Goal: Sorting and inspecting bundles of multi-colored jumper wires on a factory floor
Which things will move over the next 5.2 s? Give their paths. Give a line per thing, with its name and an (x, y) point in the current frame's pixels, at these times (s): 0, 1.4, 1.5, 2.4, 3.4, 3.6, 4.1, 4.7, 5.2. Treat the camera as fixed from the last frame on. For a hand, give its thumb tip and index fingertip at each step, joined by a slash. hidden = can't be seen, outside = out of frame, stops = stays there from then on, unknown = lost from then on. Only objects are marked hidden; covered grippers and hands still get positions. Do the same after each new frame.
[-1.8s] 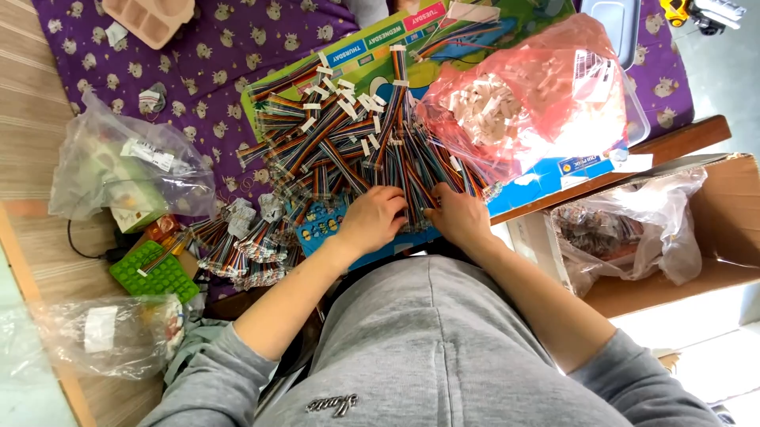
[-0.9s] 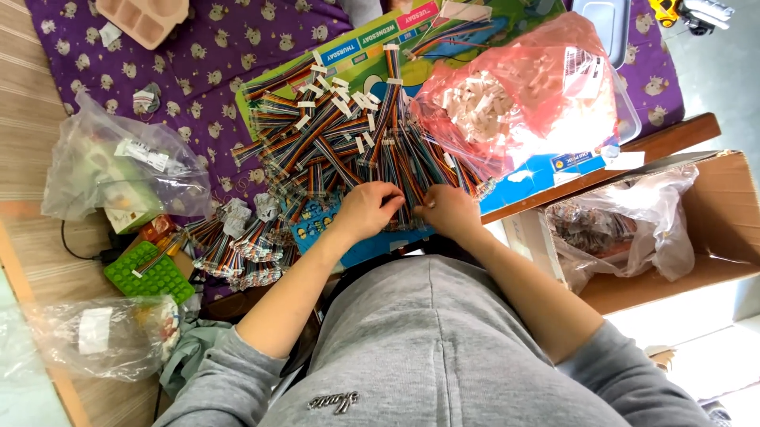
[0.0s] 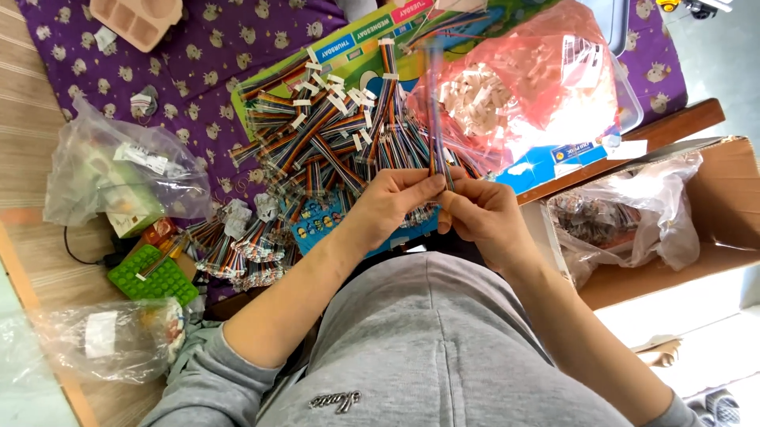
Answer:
multi-colored ribbon wire: (436, 130) (423, 226) (422, 227) (404, 218) (412, 207) (405, 218) (401, 231) (379, 233) (377, 232)
small white plastic connector: hidden hidden hidden hidden (459, 202) (458, 200) (437, 207) (451, 204) (451, 207)
left hand: (444, 176)/(460, 180) (451, 209)/(458, 201) (449, 206)/(454, 200) (435, 188)/(442, 185) (432, 209)/(437, 217) (434, 220)/(437, 228) (438, 231)/(441, 239) (434, 227)/(433, 234) (430, 224)/(433, 231)
right hand: (442, 196)/(435, 202) (440, 162)/(440, 165) (436, 157)/(435, 158) (464, 147)/(433, 173) (438, 219)/(426, 182) (438, 225)/(424, 174) (446, 206)/(428, 182) (464, 211)/(452, 200) (465, 212)/(453, 201)

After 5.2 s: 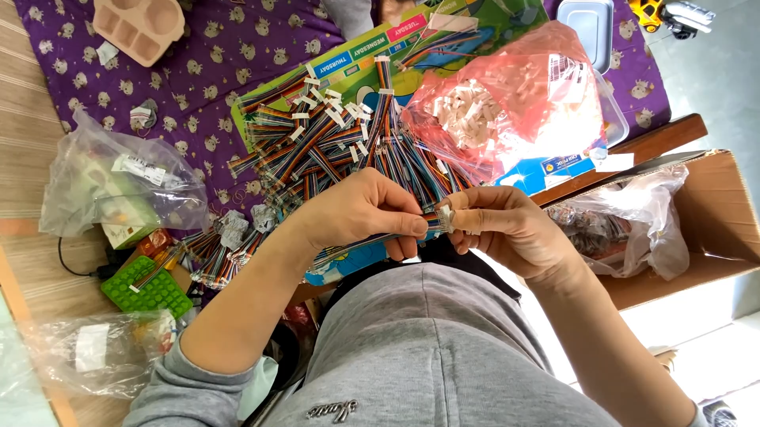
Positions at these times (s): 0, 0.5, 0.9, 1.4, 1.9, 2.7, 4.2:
multi-colored ribbon wire: (373, 240) (374, 234) (375, 238) (378, 233) (374, 231) (373, 237) (380, 119)
small white plastic connector: (444, 216) (443, 218) (437, 215) (430, 223) (426, 216) (424, 227) (396, 88)
left hand: (424, 231)/(426, 238) (425, 227)/(427, 236) (422, 232)/(421, 243) (409, 234)/(412, 248) (412, 222)/(404, 238) (404, 209)/(398, 221) (427, 194)/(430, 197)
right hand: (457, 221)/(446, 210) (454, 219)/(446, 210) (442, 220)/(438, 210) (433, 232)/(436, 222) (425, 221)/(426, 217) (424, 229)/(426, 223) (453, 200)/(450, 231)

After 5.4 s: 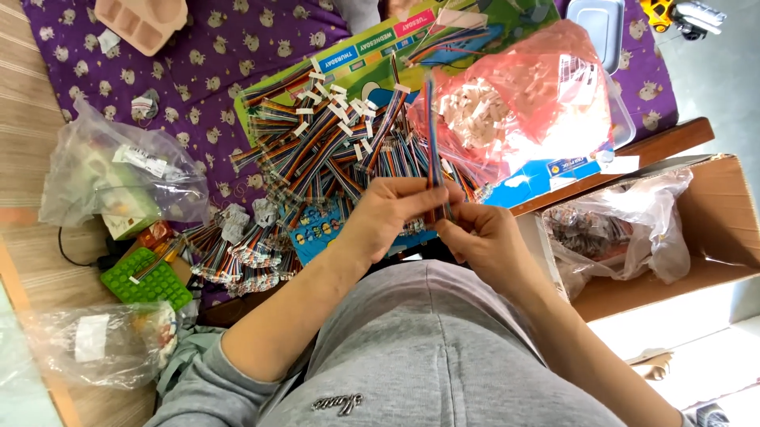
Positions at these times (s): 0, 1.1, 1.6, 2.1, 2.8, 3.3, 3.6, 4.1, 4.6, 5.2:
multi-colored ribbon wire: (433, 152) (412, 179) (416, 223) (421, 233) (418, 229) (416, 224) (417, 204) (417, 204) (390, 230) (389, 236)
small white plastic connector: hidden hidden hidden hidden hidden hidden hidden hidden (445, 195) (445, 212)
left hand: (448, 195)/(455, 191) (410, 135)/(415, 136) (450, 186)/(447, 201) (455, 195)/(454, 209) (452, 192)/(453, 199) (455, 184)/(461, 187) (445, 181)/(452, 178) (434, 191)/(441, 191) (429, 215)/(430, 221) (435, 223)/(438, 231)
right hand: (437, 226)/(442, 243) (434, 246)/(443, 261) (457, 172)/(453, 168) (464, 170)/(450, 177) (462, 154)/(447, 170) (452, 148)/(444, 157) (455, 154)/(448, 178) (447, 158)/(433, 180) (446, 205)/(438, 177) (442, 224)/(436, 211)

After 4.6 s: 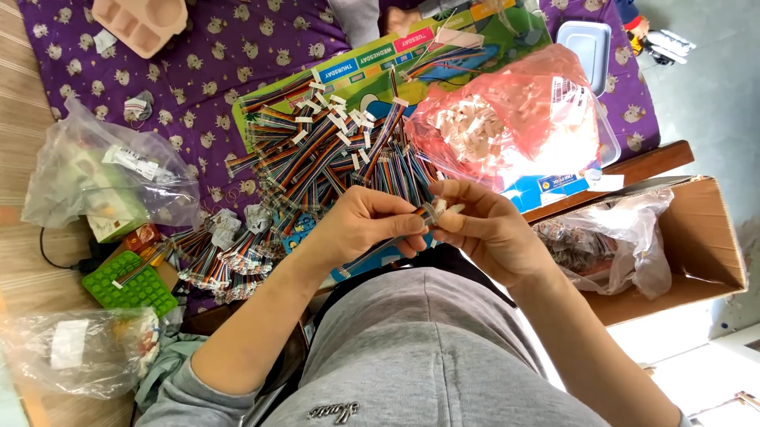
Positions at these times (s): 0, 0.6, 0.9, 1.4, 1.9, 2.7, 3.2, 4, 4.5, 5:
multi-colored ribbon wire: (386, 240) (385, 245) (374, 246) (371, 245) (369, 244) (371, 239) (375, 240) (384, 233) (396, 219) (379, 211)
small white plastic connector: (441, 206) (440, 223) (443, 227) (443, 234) (443, 234) (441, 231) (442, 220) (438, 226) (437, 213) (448, 211)
left hand: (425, 226)/(426, 232) (432, 234)/(434, 241) (426, 246)/(426, 250) (425, 244)/(427, 250) (426, 247)/(428, 253) (425, 241)/(429, 247) (428, 234)/(432, 244) (429, 230)/(423, 252) (423, 215)/(419, 233) (433, 219)/(422, 219)
right hand: (441, 216)/(434, 189) (437, 235)/(431, 222) (454, 233)/(444, 222) (457, 236)/(443, 222) (453, 237)/(441, 222) (451, 233)/(440, 219) (444, 220)/(441, 212) (437, 230)/(438, 223) (433, 213)/(435, 208) (451, 212)/(447, 211)

